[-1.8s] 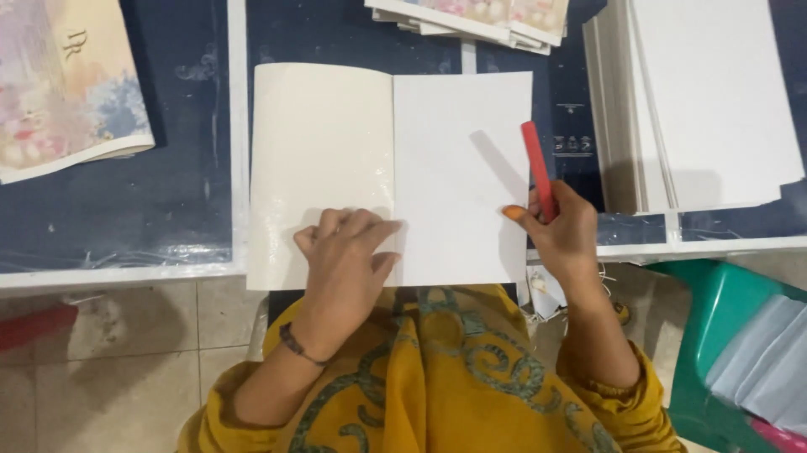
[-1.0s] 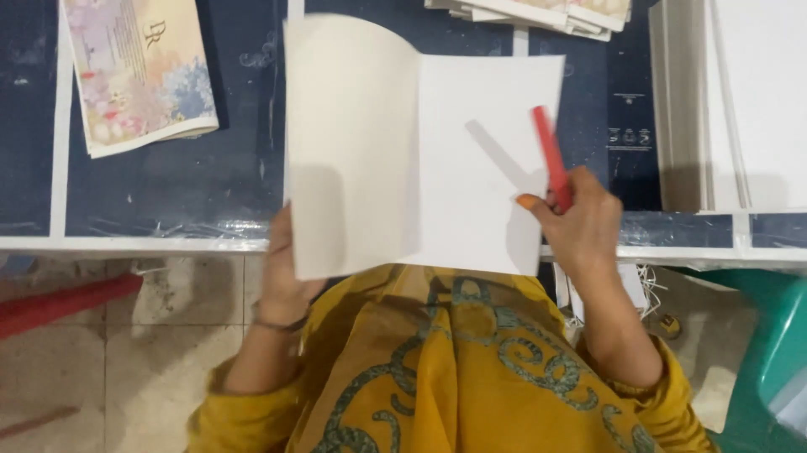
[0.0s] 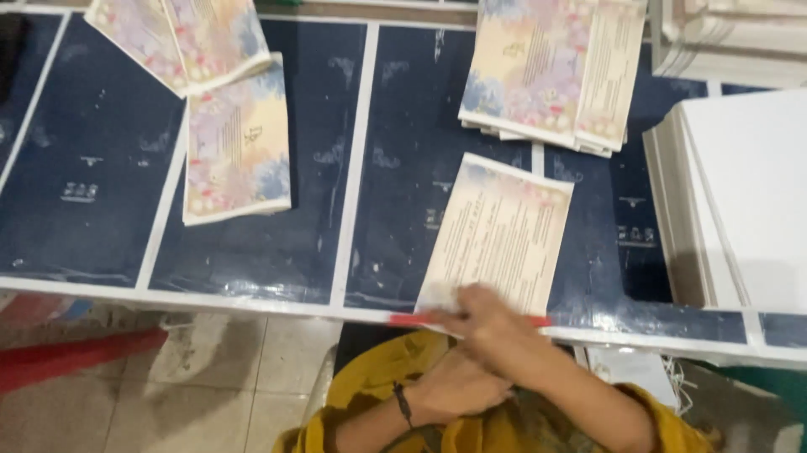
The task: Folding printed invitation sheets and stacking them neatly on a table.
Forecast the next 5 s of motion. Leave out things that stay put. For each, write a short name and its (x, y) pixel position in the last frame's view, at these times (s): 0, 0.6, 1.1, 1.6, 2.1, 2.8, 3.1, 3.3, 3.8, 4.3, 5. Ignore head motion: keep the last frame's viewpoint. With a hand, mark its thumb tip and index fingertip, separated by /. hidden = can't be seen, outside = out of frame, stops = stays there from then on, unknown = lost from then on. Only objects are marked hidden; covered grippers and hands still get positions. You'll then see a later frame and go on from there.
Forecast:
red folding stick: (469, 321) (528, 192) (674, 268) (579, 247) (674, 267) (499, 225) (539, 224) (555, 219) (641, 273) (636, 272) (618, 266)
floral printed invitation sheet: (496, 245) (486, 259) (451, 216) (481, 256) (573, 86) (499, 241) (501, 242) (503, 235) outside (551, 73) (551, 73)
floral printed invitation sheet: (237, 145) (237, 145) (237, 145) (237, 145) (237, 145) (237, 145) (237, 145) (237, 145) (237, 145) (237, 145) (251, 158)
left hand: (512, 391)/(524, 373) (472, 361)/(499, 318) (426, 262)/(442, 223) (429, 254)/(440, 230) (464, 90)/(476, 51) (430, 244)/(446, 244) (431, 242)/(446, 240) (433, 240)/(450, 231) (521, 84)/(564, 54) (344, 142)/(334, 136) (283, 129)/(272, 122)
right hand: (434, 297)/(463, 329) (534, 185)/(491, 189) (669, 252)/(640, 265) (575, 226)/(555, 224) (663, 236)/(630, 246) (491, 248)/(503, 209) (534, 246)/(547, 208) (578, 224)/(551, 209) (636, 255)/(615, 271) (629, 253)/(612, 272) (613, 252)/(599, 258)

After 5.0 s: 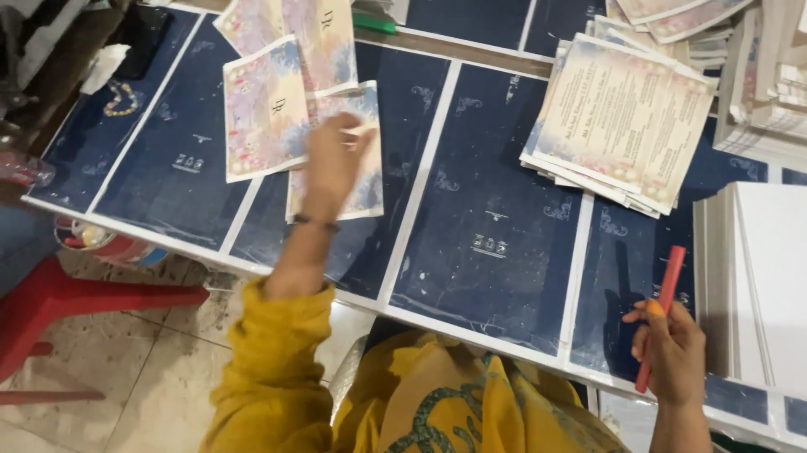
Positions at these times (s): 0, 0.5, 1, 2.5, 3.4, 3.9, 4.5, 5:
red folding stick: (659, 318) (671, 324) (604, 325) (634, 329) outside outside (734, 379) (673, 324)
floral printed invitation sheet: (338, 154) (369, 132) (518, 249) (527, 283) (509, 272) (509, 272) (509, 272) (502, 267)
white card insert: (774, 287) (774, 287) (774, 287) (774, 287) outside outside (623, 298) (567, 291)
left hand: (372, 135)/(364, 126) (375, 137)/(367, 129) (485, 262)/(505, 258) (439, 297)/(439, 289) (367, 289)/(358, 290) (399, 290)/(392, 284) (532, 345)/(534, 300) (487, 321)/(501, 305)
right hand: (656, 303)/(641, 307) (653, 312)/(648, 320) (606, 310)/(586, 304) (592, 349)/(608, 328) outside outside (679, 342)/(712, 333) (615, 320)/(633, 312)

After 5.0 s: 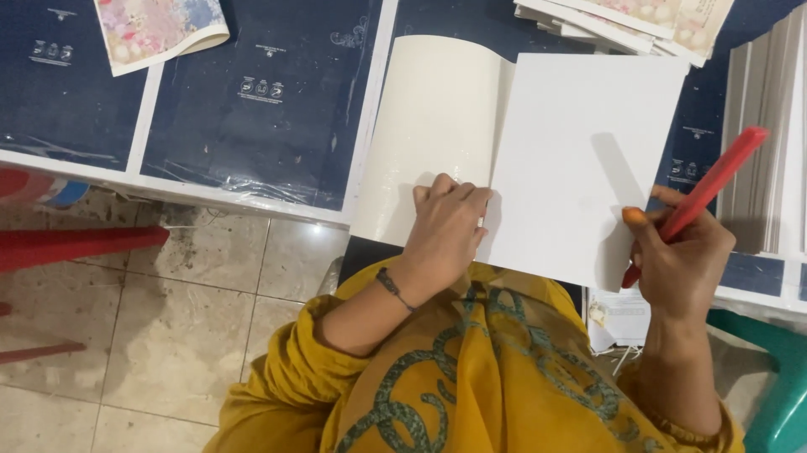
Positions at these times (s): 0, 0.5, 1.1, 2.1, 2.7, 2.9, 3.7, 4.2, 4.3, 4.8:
red folding stick: (694, 204) (687, 203) (647, 181) (599, 217) (584, 204) (640, 158) (572, 137) (679, 207) stops
floral printed invitation sheet: (489, 161) (490, 158) (482, 160) (529, 164) (525, 163) (527, 163) (530, 173) (641, 82) outside outside
left hand: (475, 226)/(490, 206) (476, 226)/(490, 206) (478, 227)/(488, 213) (550, 235)/(545, 182) (547, 239)/(550, 180) (564, 325)/(579, 269) (477, 216)/(458, 166) (522, 139)/(518, 76) (564, 44)/outside outside
right hand: (624, 207)/(645, 196) (622, 205)/(641, 196) (604, 214)/(625, 209) (561, 245)/(591, 211) (603, 245)/(616, 213) (652, 183)/(652, 187) (569, 152)/(581, 195) (702, 181)/(656, 222) (688, 183)/(659, 223) (664, 198)/(645, 195)

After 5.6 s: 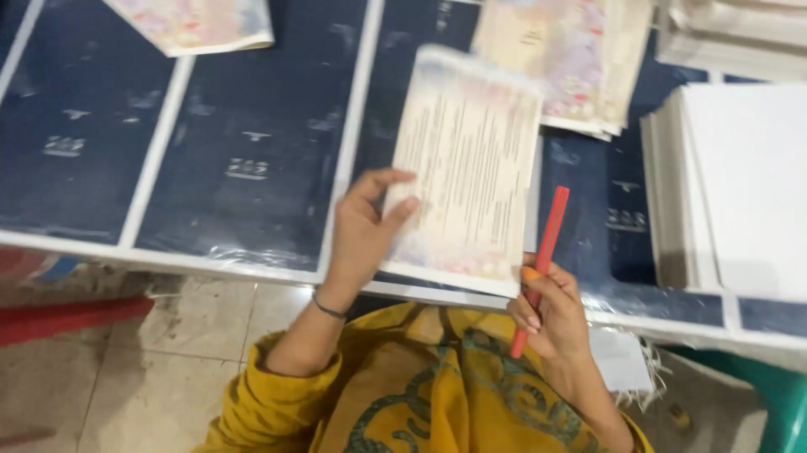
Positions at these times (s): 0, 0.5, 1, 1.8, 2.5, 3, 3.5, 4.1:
red folding stick: (540, 271) (545, 288) (593, 282) outside outside (779, 206) (639, 250) (600, 225)
floral printed invitation sheet: (464, 174) (478, 196) (500, 212) (467, 227) (467, 227) (467, 227) (461, 219) (459, 221)
white card insert: (754, 189) (754, 189) (754, 189) (767, 189) (769, 190) (683, 202) (537, 224) (530, 226)
left hand: (414, 198)/(406, 169) (539, 288)/(503, 281) (512, 292)/(504, 289) (326, 278)/(315, 288) (366, 258)/(354, 262) (489, 284)/(490, 250) (468, 292)/(466, 262) (458, 289)/(463, 259)
right hand: (530, 276)/(517, 258) (506, 308)/(515, 285) (540, 289)/(566, 259) (794, 197)/outside outside unknown

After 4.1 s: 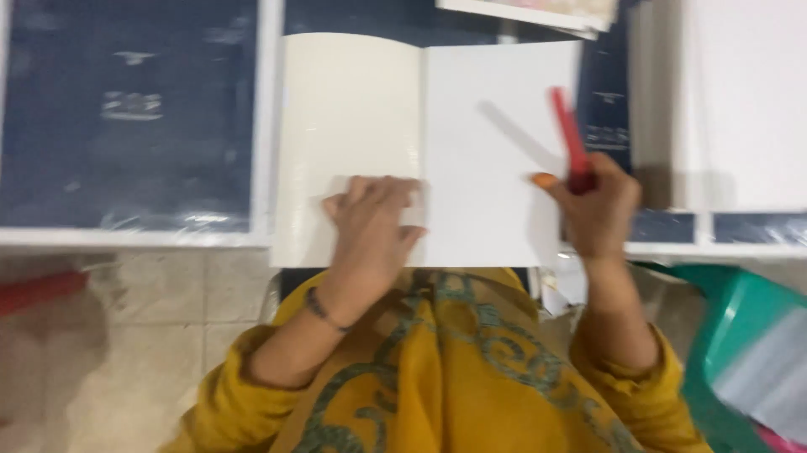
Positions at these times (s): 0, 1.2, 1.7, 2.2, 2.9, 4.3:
red folding stick: (571, 145) (562, 152) (528, 158) (400, 85) (438, 182) (595, 200)
floral printed invitation sheet: (414, 154) (446, 155) (444, 158) (438, 155) (449, 161) outside
left hand: (419, 233)/(421, 200) (441, 219)/(452, 192) (483, 263)/(481, 197) (469, 297)/(500, 272) (398, 203)/(376, 173) outside
right hand: (533, 176)/(573, 183) (532, 182)/(535, 171) (536, 187)/(528, 159) (397, 86)/(416, 103) (448, 174)/(442, 188) (582, 187)/(571, 185)

